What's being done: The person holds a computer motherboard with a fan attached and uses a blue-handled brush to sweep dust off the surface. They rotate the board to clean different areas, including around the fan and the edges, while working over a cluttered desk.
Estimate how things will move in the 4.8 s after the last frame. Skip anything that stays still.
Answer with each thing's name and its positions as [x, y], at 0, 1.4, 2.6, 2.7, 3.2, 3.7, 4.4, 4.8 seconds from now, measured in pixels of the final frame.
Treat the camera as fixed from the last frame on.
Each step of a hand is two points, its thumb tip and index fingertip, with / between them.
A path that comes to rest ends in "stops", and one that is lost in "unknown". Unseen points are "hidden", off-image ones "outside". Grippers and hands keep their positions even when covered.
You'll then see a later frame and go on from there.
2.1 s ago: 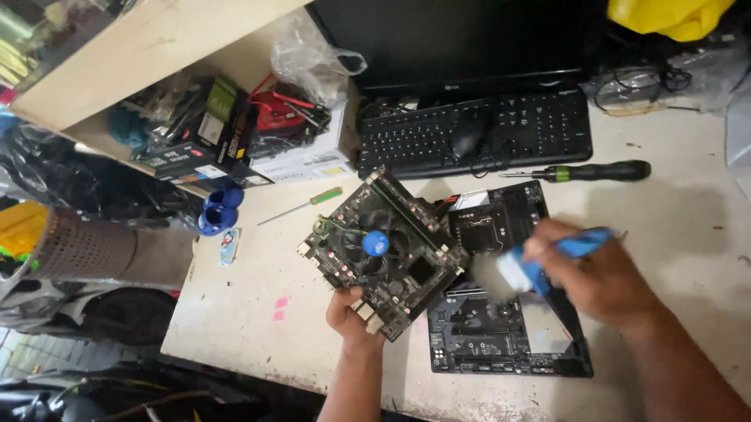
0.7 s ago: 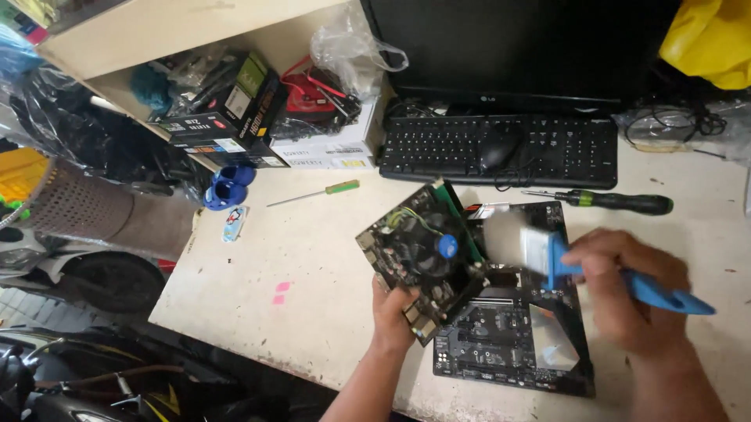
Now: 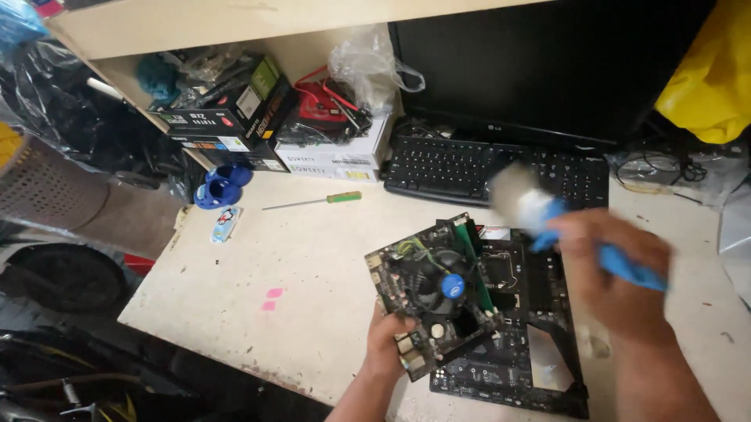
small motherboard with CPU fan: [432, 293] [414, 280] [438, 261] [435, 259] [426, 245] [478, 263] [459, 262] [424, 235]
blue-handled paintbrush: [569, 232] [567, 281] [513, 341] [568, 338] [512, 339] [571, 323] [608, 317] [564, 345]
left hand: [413, 322]/[426, 289] [385, 308]/[396, 288] [428, 309]/[430, 281] [418, 303]/[419, 291] [367, 288]/[395, 245] [420, 306]/[436, 276] [426, 304]/[410, 271] [419, 285]/[379, 250]
right hand: [570, 227]/[554, 224] [588, 285]/[573, 284] [497, 334]/[514, 366] [570, 311]/[557, 347] [497, 310]/[511, 258] [558, 275]/[555, 238] [625, 290]/[603, 252] [567, 381]/[556, 319]

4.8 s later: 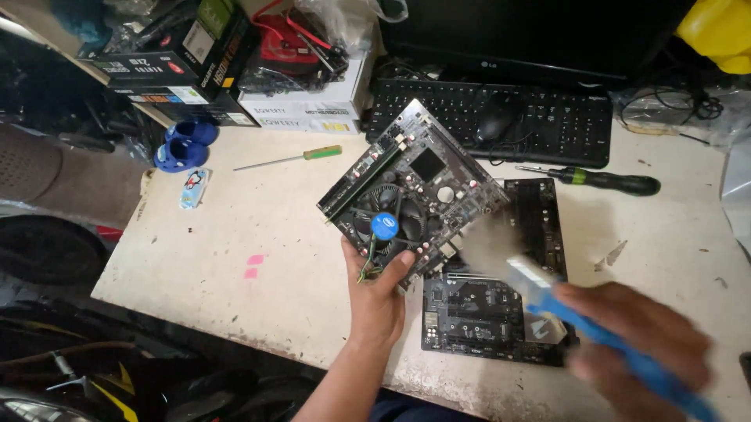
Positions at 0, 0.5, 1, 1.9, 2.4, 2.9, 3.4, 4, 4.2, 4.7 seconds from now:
small motherboard with CPU fan: [413, 197] [416, 199] [407, 198] [402, 196] [404, 202] [406, 206] [405, 208] [378, 200] [376, 201] [398, 224]
blue-handled paintbrush: [569, 314] [521, 285] [490, 317] [468, 316] [453, 347] [501, 304] [501, 324] [490, 288] [549, 285] [480, 292]
left hand: [409, 253]/[364, 215] [396, 240]/[388, 225] [389, 238]/[385, 234] [384, 239]/[377, 231] [384, 240]/[385, 233] [388, 248]/[382, 230] [394, 256]/[361, 222] [401, 268]/[318, 263] [396, 274]/[312, 256] [414, 288]/[388, 258]
right hand: [570, 350]/[562, 288] [526, 303]/[505, 298] [489, 328]/[474, 336] [459, 332]/[456, 345] [438, 364]/[443, 369] [489, 324]/[490, 330] [498, 336]/[489, 343] [478, 315]/[474, 307] [541, 289]/[527, 297] [464, 307]/[460, 303]

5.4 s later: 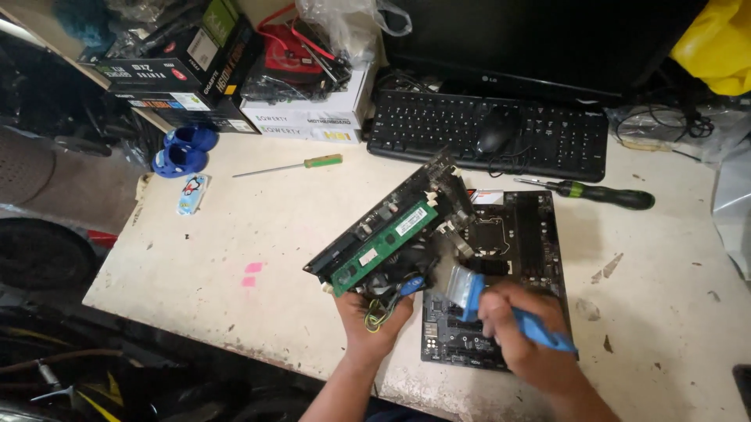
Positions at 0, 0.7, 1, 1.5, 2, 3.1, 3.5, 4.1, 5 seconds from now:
small motherboard with CPU fan: [393, 232] [398, 211] [382, 214] [391, 226] [397, 219] [365, 286] [362, 318] [375, 327] [478, 310]
blue-handled paintbrush: [493, 302] [526, 318] [629, 298] [510, 313] [571, 320] [492, 297] [494, 303] [493, 310] [605, 268]
left hand: [410, 292]/[404, 276] [401, 274]/[345, 232] [389, 281]/[338, 240] [408, 292]/[375, 258] [388, 287]/[349, 227] [372, 256]/[401, 246] [358, 270]/[395, 265] [353, 302]/[395, 279] [416, 330]/[425, 261]
right hand: [492, 300]/[480, 324] [512, 328]/[513, 330] [641, 290]/[619, 313] [516, 315]/[495, 329] [573, 333]/[550, 337] [481, 329]/[464, 305] [482, 345]/[474, 315] [474, 331]/[469, 308] [596, 282]/[602, 279]

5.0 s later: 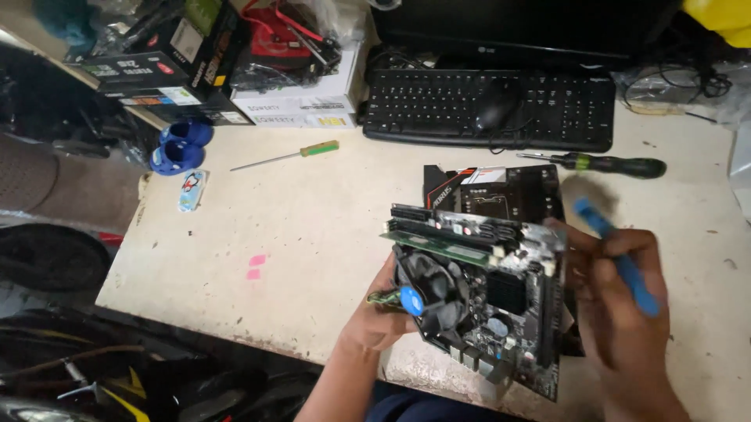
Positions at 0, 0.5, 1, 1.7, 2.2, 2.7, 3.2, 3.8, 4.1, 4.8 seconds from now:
small motherboard with CPU fan: [479, 293] [486, 272] [477, 226] [434, 158] [433, 178] [425, 169] [417, 179] [434, 173] [439, 175] [441, 178]
blue-handled paintbrush: [610, 244] [607, 249] [609, 259] [667, 253] [509, 210] [517, 239] [439, 212] [482, 206] [471, 212] [512, 216]
left hand: [416, 316]/[424, 246] [329, 278]/[407, 248] [451, 283]/[439, 229] [400, 201]/[408, 164] [410, 218]/[420, 192] [417, 212]/[414, 166] [414, 217]/[400, 171] [408, 204]/[404, 167] [407, 201]/[415, 158] [404, 208]/[420, 176]
right hand: [601, 258]/[607, 255] [578, 259]/[610, 270] [565, 278]/[598, 290] outside/[694, 236] [500, 225]/[498, 238] [503, 254]/[518, 263] [427, 213]/[439, 241] [481, 233]/[470, 238] [465, 222]/[464, 238] [530, 204]/[526, 257]

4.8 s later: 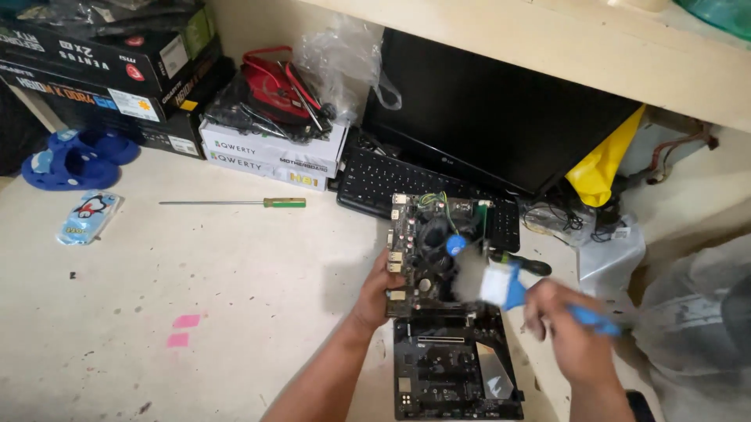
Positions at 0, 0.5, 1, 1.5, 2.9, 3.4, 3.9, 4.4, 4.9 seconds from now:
small motherboard with CPU fan: [438, 256] [440, 255] [447, 264] [448, 265] [425, 260] [402, 239] [408, 241] [424, 249] [436, 268]
blue-handled paintbrush: [528, 295] [546, 286] [471, 183] [520, 166] [598, 196] [529, 279] [534, 229] [510, 247] [530, 218]
left hand: [401, 278]/[414, 250] [412, 277]/[421, 245] [437, 268]/[429, 239] [411, 279]/[419, 272] [380, 292]/[366, 271] [360, 261]/[386, 250] [363, 258]/[381, 249] [372, 267]/[387, 262] [377, 275]/[380, 281]
right hand: [550, 288]/[535, 330] [563, 275]/[545, 310] [460, 190]/[455, 204] [526, 162]/[512, 188] [644, 195]/[617, 216] [523, 273]/[529, 307] [494, 268]/[519, 241] [487, 266]/[497, 255] [513, 236]/[519, 229]

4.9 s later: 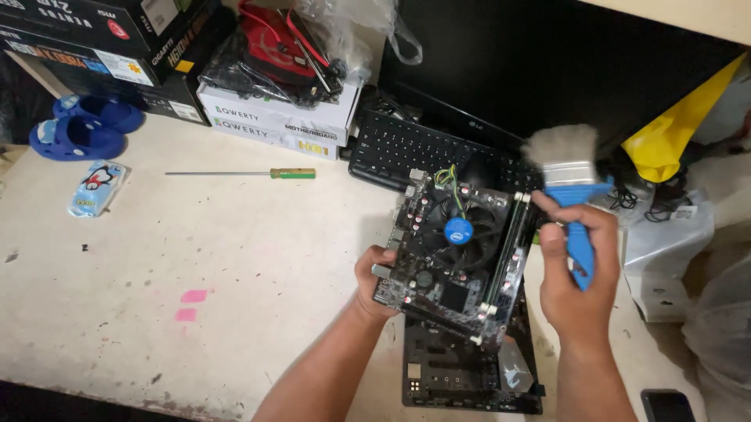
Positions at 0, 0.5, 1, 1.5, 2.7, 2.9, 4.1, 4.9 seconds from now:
small motherboard with CPU fan: [454, 256] [429, 224] [422, 220] [426, 215] [450, 217] [454, 234] [450, 243] [456, 253]
blue-handled paintbrush: [574, 209] [532, 242] [513, 249] [592, 230] [520, 324] [638, 277] [619, 115] [585, 278]
left hand: [391, 256]/[394, 262] [386, 247]/[406, 235] [385, 229]/[408, 232] [403, 228]/[403, 207] [431, 265]/[422, 221] [426, 268]/[431, 233] [405, 268]/[422, 236] [402, 268]/[418, 251]
right hand: [550, 230]/[558, 220] [528, 270]/[517, 264] [506, 275]/[502, 256] [629, 251]/[602, 235] [526, 304]/[537, 348] [676, 283]/[635, 304] [666, 120]/[637, 155] [598, 276]/[574, 311]

